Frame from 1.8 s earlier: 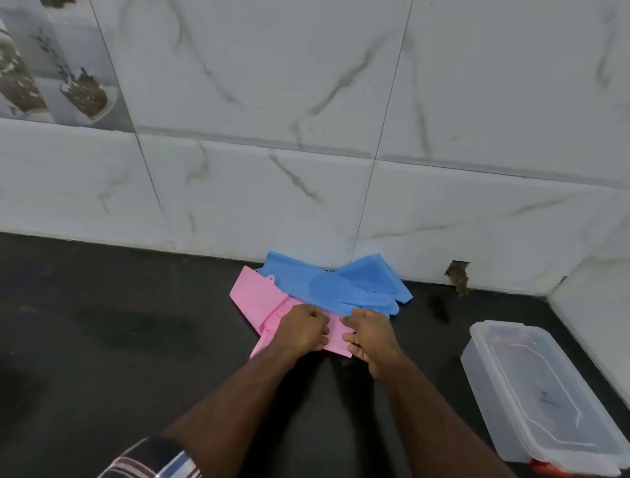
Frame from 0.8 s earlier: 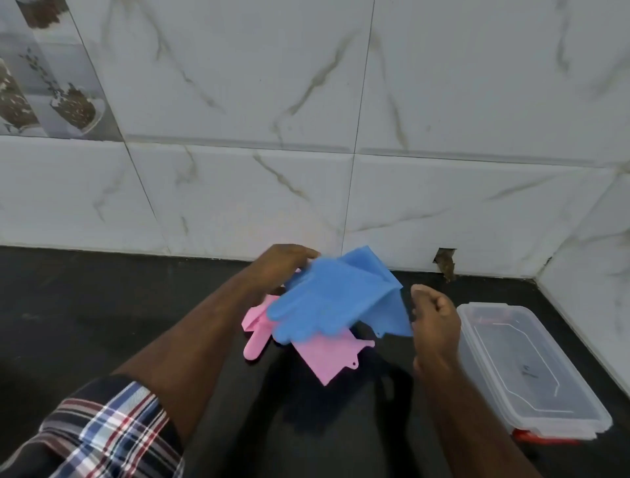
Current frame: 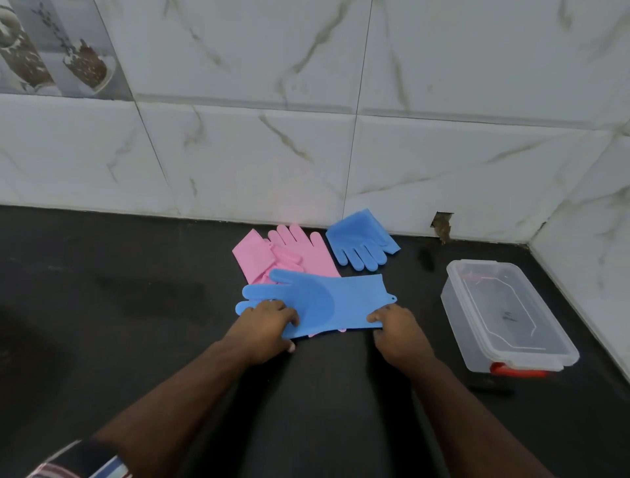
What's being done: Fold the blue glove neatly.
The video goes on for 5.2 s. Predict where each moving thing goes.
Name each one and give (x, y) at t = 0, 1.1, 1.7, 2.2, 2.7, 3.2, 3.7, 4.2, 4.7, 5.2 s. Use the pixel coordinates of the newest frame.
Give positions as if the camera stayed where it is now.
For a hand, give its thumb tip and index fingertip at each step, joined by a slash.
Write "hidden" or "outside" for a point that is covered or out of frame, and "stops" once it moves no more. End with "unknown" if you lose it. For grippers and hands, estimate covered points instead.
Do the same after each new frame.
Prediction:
blue rubber glove: (317, 302) (318, 357) (315, 386) (317, 400) stops
blue rubber glove: (361, 239) (361, 239) (361, 239) (361, 239) (361, 239) (361, 239) (354, 227) (341, 230) (344, 247) (341, 260)
pink rubber glove: (310, 254) (310, 254) (310, 254) (310, 254) (310, 272) (312, 248) (319, 258) (312, 284) stops
pink rubber glove: (264, 257) (264, 257) (264, 257) (264, 257) (264, 257) (263, 242) (259, 252) stops
left hand: (293, 342)/(297, 321) (271, 388)/(283, 386) (273, 413)/(281, 413) (291, 326)/(293, 318) (290, 308)/(304, 298) (296, 281)/(303, 265) (313, 267)/(316, 273) (346, 230)/(346, 229) (287, 217)/(290, 219) (305, 271)/(327, 259)
right hand: (382, 328)/(370, 316) (360, 390)/(352, 386) (355, 425)/(349, 415) (357, 344)/(353, 353) (317, 322)/(316, 310) (316, 284)/(315, 265) (371, 263)/(376, 256) (358, 229)/(352, 223) (406, 263)/(412, 239) (345, 301)/(351, 303)

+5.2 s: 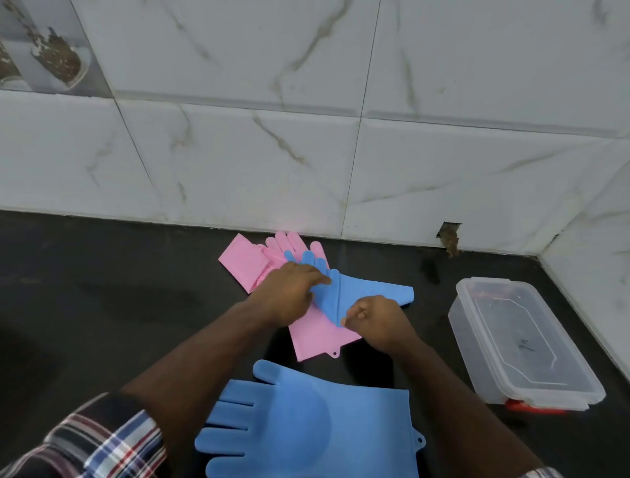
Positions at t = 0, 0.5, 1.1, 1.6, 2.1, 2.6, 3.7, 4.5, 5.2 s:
blue rubber glove: (345, 292) (339, 282) (314, 322) (314, 360) (313, 425) (312, 426) (304, 413) (305, 416) (308, 417)
left hand: (303, 290)/(326, 276) (325, 275)/(326, 262) (307, 310)/(300, 301) (282, 350)/(289, 345) (235, 372)/(235, 371) (226, 388)/(222, 386) (225, 437)/(237, 424) (290, 430)/(293, 386) (288, 426)/(284, 362)
right hand: (345, 322)/(353, 324) (355, 261)/(343, 254) (392, 312)/(383, 298) (394, 377)/(389, 370) (405, 421)/(409, 393) (394, 389)/(400, 393) (382, 453)/(375, 446) (348, 447)/(349, 393) (364, 458)/(363, 383)

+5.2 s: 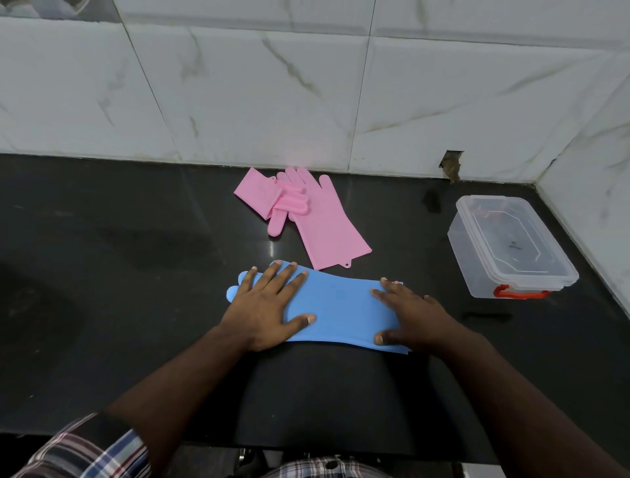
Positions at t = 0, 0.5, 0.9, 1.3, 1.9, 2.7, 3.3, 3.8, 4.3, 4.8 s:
blue rubber glove: (327, 307) (334, 308) (332, 307) (345, 301) (350, 302) (329, 289) (308, 279) (312, 281) (303, 296) (305, 288)
left hand: (311, 312)/(304, 269) (332, 315)/(328, 272) (332, 316)/(328, 273) (339, 315)/(335, 271) (350, 326)/(342, 276) (345, 326)/(339, 280) (333, 313)/(331, 285) (333, 314)/(331, 279) (294, 268)/(305, 268) (276, 297)/(293, 279)
right hand: (374, 336)/(372, 285) (394, 294)/(395, 288) (392, 305)/(392, 271) (404, 315)/(400, 280) (420, 324)/(417, 269) (324, 297)/(331, 238) (293, 294)/(300, 239) (301, 296)/(306, 243) (297, 304)/(308, 245) (258, 307)/(271, 246)

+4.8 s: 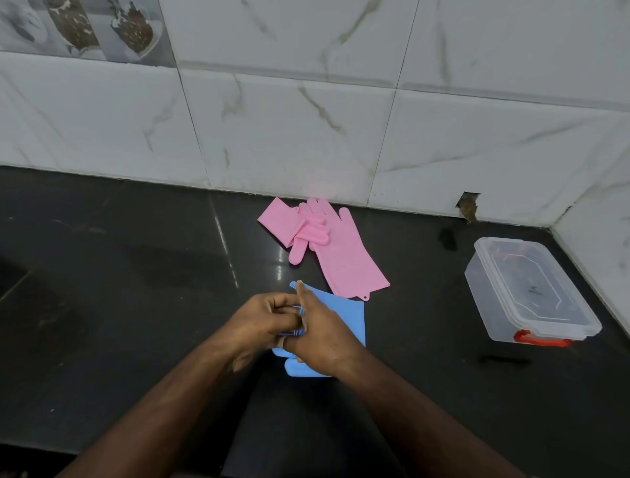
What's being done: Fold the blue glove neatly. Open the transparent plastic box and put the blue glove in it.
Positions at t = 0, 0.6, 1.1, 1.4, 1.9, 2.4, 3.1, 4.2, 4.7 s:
blue rubber glove: (330, 320) (315, 329) (312, 329) (312, 330) (317, 329) stops
left hand: (300, 327)/(316, 310) (284, 327)/(290, 311) (291, 320)/(286, 311) (277, 320)/(286, 313) (283, 315)/(277, 284) (320, 330)/(315, 298) (321, 333)/(311, 301) (405, 304)/(402, 271) (508, 300)/(478, 274)
right hand: (281, 336)/(296, 275) (347, 333)/(353, 307) (324, 339)/(345, 310) (341, 329)/(348, 302) (331, 337)/(344, 309) (336, 323)/(341, 295) (329, 327)/(335, 298) (412, 307)/(413, 273) (554, 295)/(572, 280)

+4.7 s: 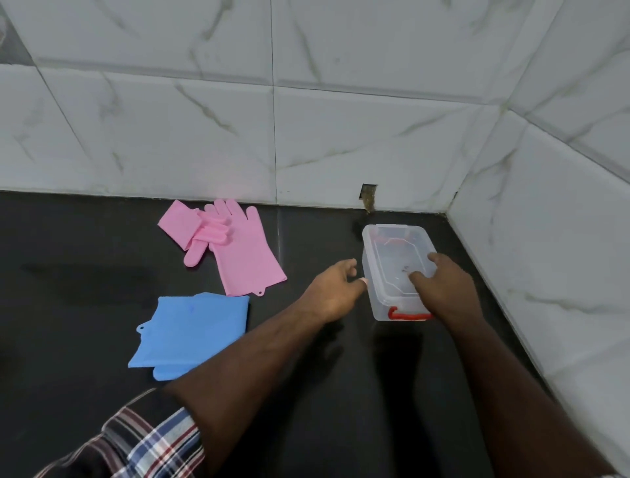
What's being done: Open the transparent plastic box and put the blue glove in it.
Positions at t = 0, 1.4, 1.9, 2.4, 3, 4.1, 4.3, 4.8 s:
blue rubber glove: (192, 331) (192, 331) (192, 331) (192, 331) (192, 331) (172, 327) (165, 326) (141, 307)
transparent plastic box with red handles: (399, 276) (338, 294) (341, 298) (338, 295) (343, 290) stops
transparent plastic lid: (404, 264) (336, 282) (384, 239) (399, 284) (408, 302) stops
left hand: (369, 280)/(353, 259) (310, 280)/(304, 265) (337, 244)/(350, 231) (306, 271)/(309, 256) (298, 269)/(304, 257) (223, 361)/(213, 301) (210, 349)/(208, 306) (131, 267)/(153, 261)
right hand: (412, 272)/(432, 256) (374, 258)/(368, 260) (436, 225)/(421, 236) (434, 310)/(436, 301) (439, 302)/(444, 296) (230, 314)/(246, 304) (222, 306)/(230, 298) (176, 278)/(193, 259)

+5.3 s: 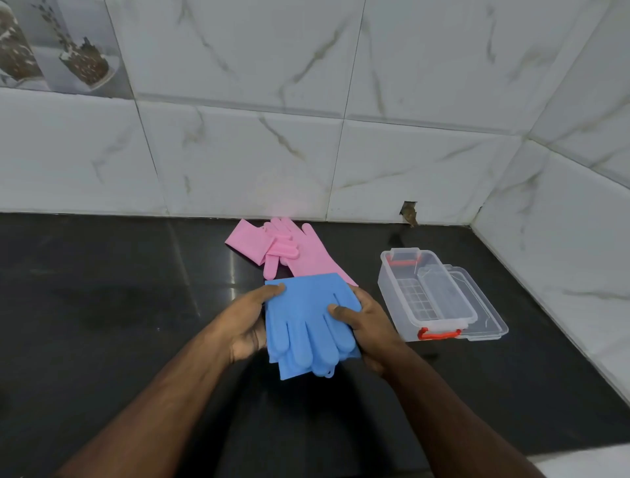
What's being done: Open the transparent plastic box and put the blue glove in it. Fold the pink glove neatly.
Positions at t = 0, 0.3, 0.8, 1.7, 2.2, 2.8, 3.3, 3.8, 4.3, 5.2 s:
blue rubber glove: (311, 327) (327, 333) (387, 297) (426, 286) (418, 294) (431, 295) (428, 295) (423, 301) (437, 295) (478, 292)
blue rubber glove: (311, 323) (327, 330) (387, 295) (427, 286) (418, 294) (432, 295) (428, 295) (424, 301) (437, 295) (478, 292)
left hand: (286, 292)/(295, 298) (299, 316)/(306, 310) (355, 284)/(350, 265) (412, 278)/(403, 269) (403, 291)/(391, 278) (416, 314)/(411, 291) (409, 315)/(407, 292) (403, 306)/(398, 289) (418, 308)/(415, 288) (377, 287)/(373, 277)
right hand: (328, 309)/(331, 290) (343, 312)/(351, 283) (391, 289)/(393, 262) (421, 283)/(416, 271) (420, 310)/(413, 288) (439, 316)/(424, 286) (434, 310)/(418, 283) (423, 320)/(415, 301) (440, 312)/(428, 294) (388, 281)/(382, 278)

